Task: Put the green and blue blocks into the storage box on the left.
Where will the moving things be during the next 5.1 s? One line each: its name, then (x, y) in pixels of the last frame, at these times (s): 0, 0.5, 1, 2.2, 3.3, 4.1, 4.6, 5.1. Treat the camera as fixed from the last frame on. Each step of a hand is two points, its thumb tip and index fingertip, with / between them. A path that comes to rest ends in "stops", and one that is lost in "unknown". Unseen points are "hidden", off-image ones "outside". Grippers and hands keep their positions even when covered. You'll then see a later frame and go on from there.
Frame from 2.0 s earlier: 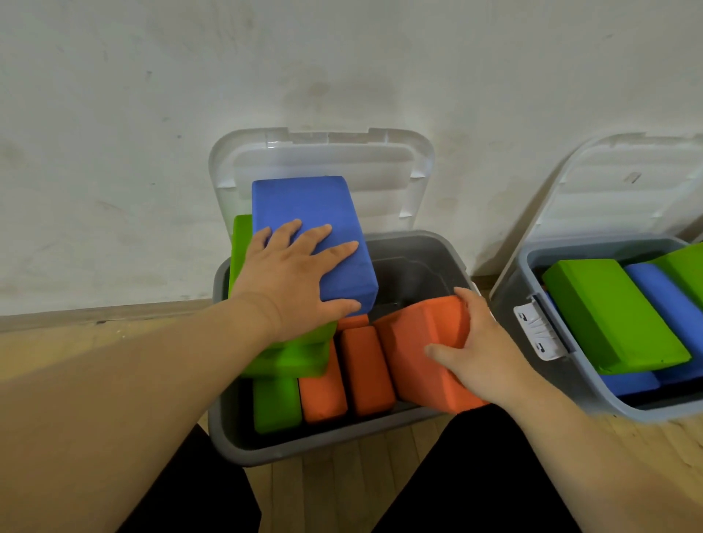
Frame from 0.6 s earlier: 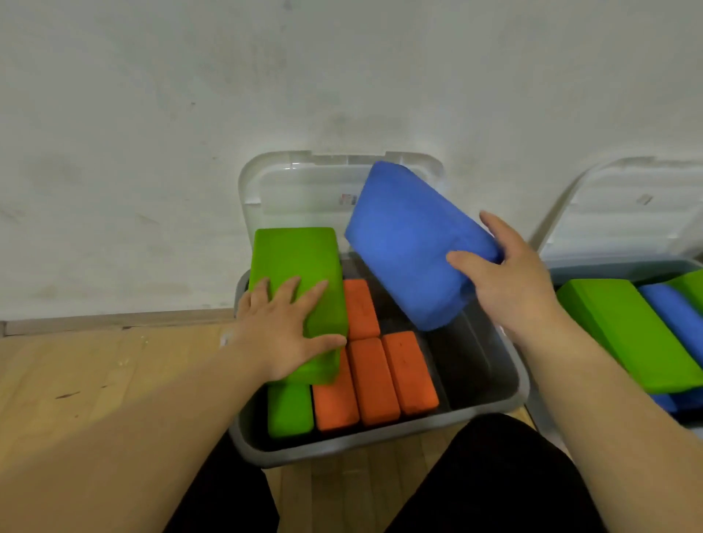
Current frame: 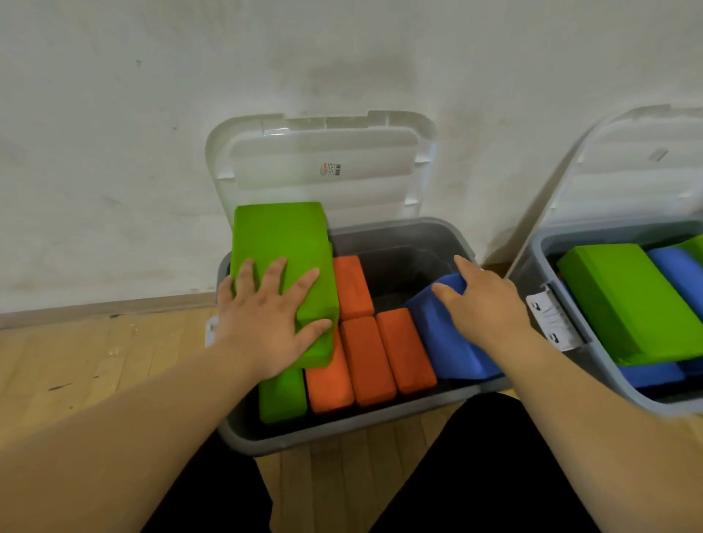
blue foam block: (453, 333) (439, 349) stops
green foam block: (282, 264) (283, 263) (278, 261) (346, 244) (398, 281) (373, 227) (377, 238) (380, 251)
green foam block: (315, 354) (315, 354) (315, 354) (292, 308) (297, 301) (288, 286) stops
left hand: (330, 317)/(314, 263) (329, 314)/(313, 260) (321, 315)/(312, 260) (326, 334)/(299, 289) (322, 334)/(303, 295) stops
right hand: (436, 283)/(460, 257) (403, 311)/(429, 288) (384, 283)/(402, 257) (382, 260)/(399, 232) (399, 294)/(439, 224) (371, 218)/(395, 175) (364, 196)/(379, 165) (369, 220)/(383, 192)

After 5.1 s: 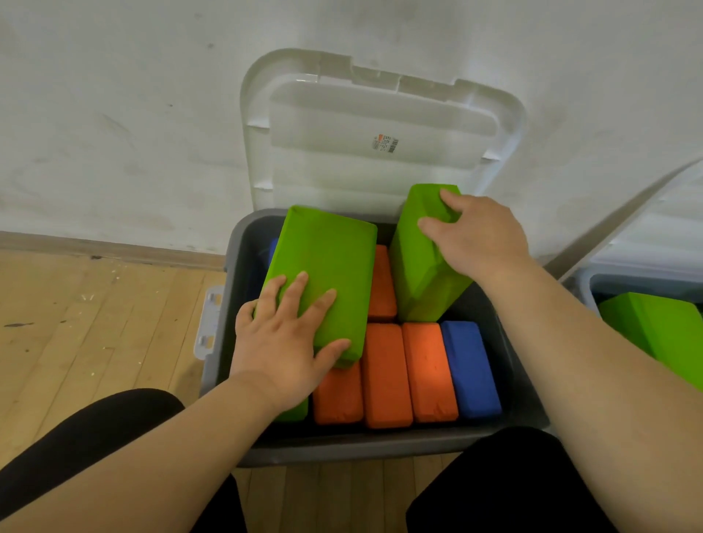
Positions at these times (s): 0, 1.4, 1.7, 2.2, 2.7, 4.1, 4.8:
green foam block: (428, 255) hidden (410, 279) stops
green foam block: (322, 277) (398, 272) (515, 289) (494, 284) (479, 291) (454, 259) (476, 270)
left hand: (346, 337)/(330, 285) (349, 378)/(340, 294) (353, 384)/(341, 327) (355, 385)/(342, 326) (355, 386)/(344, 325) (353, 387)/(342, 326) (362, 392)/(350, 326)
right hand: (424, 215)/(443, 185) (414, 305)/(448, 246) (507, 300)/(561, 261) (501, 272)/(564, 241) (477, 300)/(515, 205) (448, 230)/(474, 202) (483, 252)/(515, 220)

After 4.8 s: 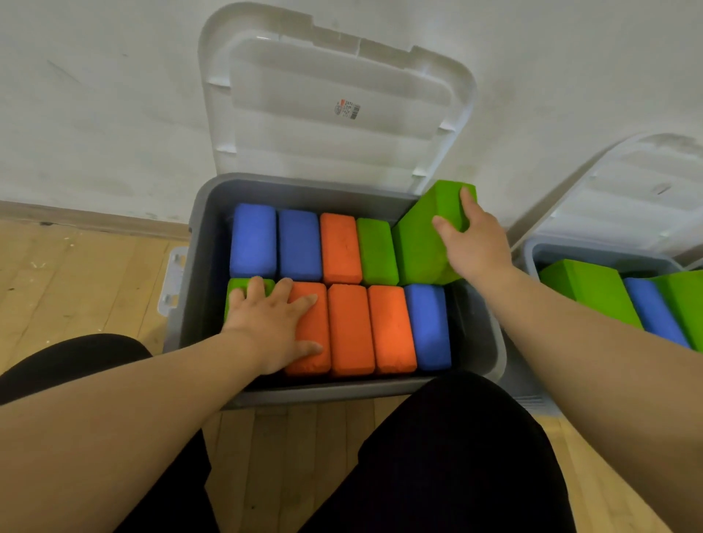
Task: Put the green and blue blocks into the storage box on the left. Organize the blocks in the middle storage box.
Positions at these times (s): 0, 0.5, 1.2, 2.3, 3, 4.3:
blue foam block: (428, 326) (428, 326) (428, 326) (423, 320) (421, 309) (430, 312)
green foam block: (431, 234) (416, 235) (416, 232) (440, 234) (414, 239) (413, 251)
left hand: (324, 344)/(314, 286) (332, 318)/(326, 263) (362, 296)/(353, 248) (432, 278)/(456, 239) (404, 265)/(422, 242) (603, 318)/(578, 264)
right hand: (436, 216)/(466, 188) (409, 230)/(436, 200) (404, 232)/(432, 202) (414, 321)/(443, 302) (413, 324)/(441, 296) (672, 357)/(671, 329)

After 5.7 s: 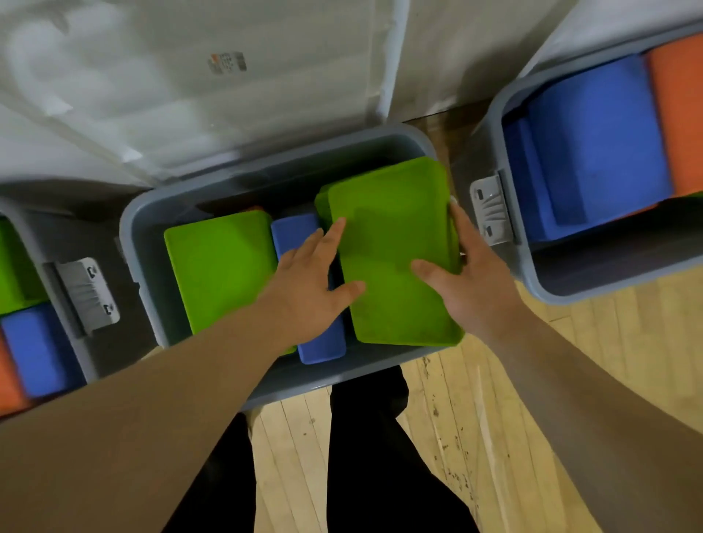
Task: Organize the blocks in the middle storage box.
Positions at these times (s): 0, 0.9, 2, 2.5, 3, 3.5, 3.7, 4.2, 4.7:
green foam block: (395, 253) (204, 292) (244, 321) stops
blue foam block: (308, 286) (307, 282) (119, 276) (127, 269) (138, 259) (128, 273) (130, 276) (125, 309) (127, 304)
blue foam block: hidden hidden (316, 270) (316, 270) (316, 270) (316, 270) (316, 270) (319, 276) (327, 282)
green foam block: (323, 206) (323, 206) (323, 206) (323, 206) (357, 232) (351, 239) (357, 244) (376, 254) (376, 254)
left hand: (362, 281)/(337, 214) (225, 350)/(155, 263) (176, 309)/(123, 221) (223, 258)/(167, 181) (220, 245)/(180, 179) (196, 249)/(161, 183) (191, 250)/(165, 188) (176, 285)/(158, 220) (178, 271)/(153, 217)
right hand: (411, 259)/(453, 195) (289, 299)/(297, 247) (235, 253)/(224, 227) (316, 266)/(314, 230) (350, 275)/(333, 212) (330, 270)/(316, 206) (328, 272)/(315, 207) (298, 253)/(292, 225) (318, 256)/(290, 209)

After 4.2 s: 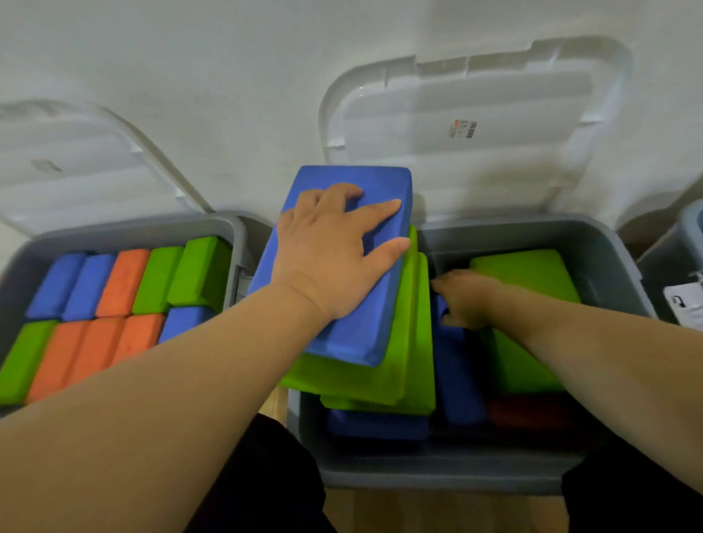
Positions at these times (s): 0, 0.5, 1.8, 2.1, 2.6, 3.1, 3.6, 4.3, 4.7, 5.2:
green foam block: (384, 368) (384, 368) (384, 368) (384, 368) (384, 368) (384, 368) (370, 303) (368, 303) (369, 307) (373, 301)
blue foam block: (338, 258) (336, 268) (338, 285) (352, 286) (410, 287) (578, 234) (588, 306) (533, 309) (524, 282) (486, 272)
blue foam block: (456, 363) (464, 373) (475, 398) (471, 385) (477, 390) stops
left hand: (404, 235)/(391, 200) (403, 232)/(390, 195) (400, 229)/(386, 193) (405, 230)/(391, 196) (398, 243)/(338, 186) (466, 246)/(393, 165) (433, 320)/(398, 260) stops
right hand: (446, 321)/(441, 296) (466, 331)/(441, 282) (489, 434)/(487, 359) (490, 409)/(471, 362) (470, 293)/(471, 246) (502, 267)/(515, 173) (560, 291)/(567, 224) (551, 279)/(585, 180) (529, 216)/(573, 154) (501, 193)/(509, 166)

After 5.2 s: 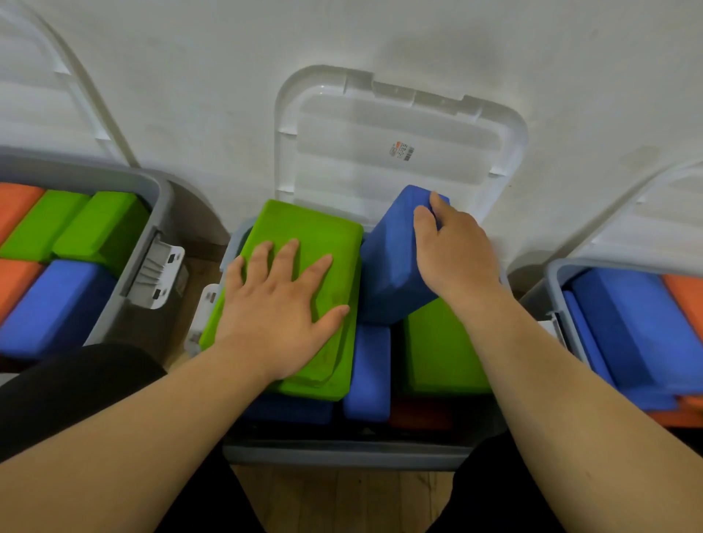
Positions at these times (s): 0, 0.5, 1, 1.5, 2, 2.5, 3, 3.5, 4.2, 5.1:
green foam block: (294, 284) (297, 283) (293, 279) (290, 278) (291, 280) (292, 281) (270, 267) stops
blue foam block: (398, 258) (379, 270) (370, 279) (365, 283) (376, 291) (376, 291) hidden hidden hidden hidden
green foam block: (445, 346) (445, 346) (445, 346) (445, 346) (430, 326) (455, 313) (405, 300) (408, 293) (408, 297) (407, 285)
green foam block: (462, 405) (462, 405) (462, 405) (462, 405) (462, 405) (462, 405) (462, 405) (436, 335) (515, 324) (468, 274)
left hand: (344, 303)/(326, 248) (340, 296)/(326, 249) (330, 288)/(324, 243) (322, 284)/(314, 244) (327, 288)/(317, 245) (330, 291)/(322, 249) (397, 343)/(398, 285) (392, 343)/(394, 287) stops
right hand: (423, 207)/(433, 191) (377, 257)/(394, 237) (366, 277)/(380, 250) (356, 289)/(365, 262) (427, 323)/(474, 304) (453, 305)/(491, 265) (434, 292)/(427, 271) (418, 351)/(459, 334) (480, 292)/(516, 265) (448, 280)/(470, 241)

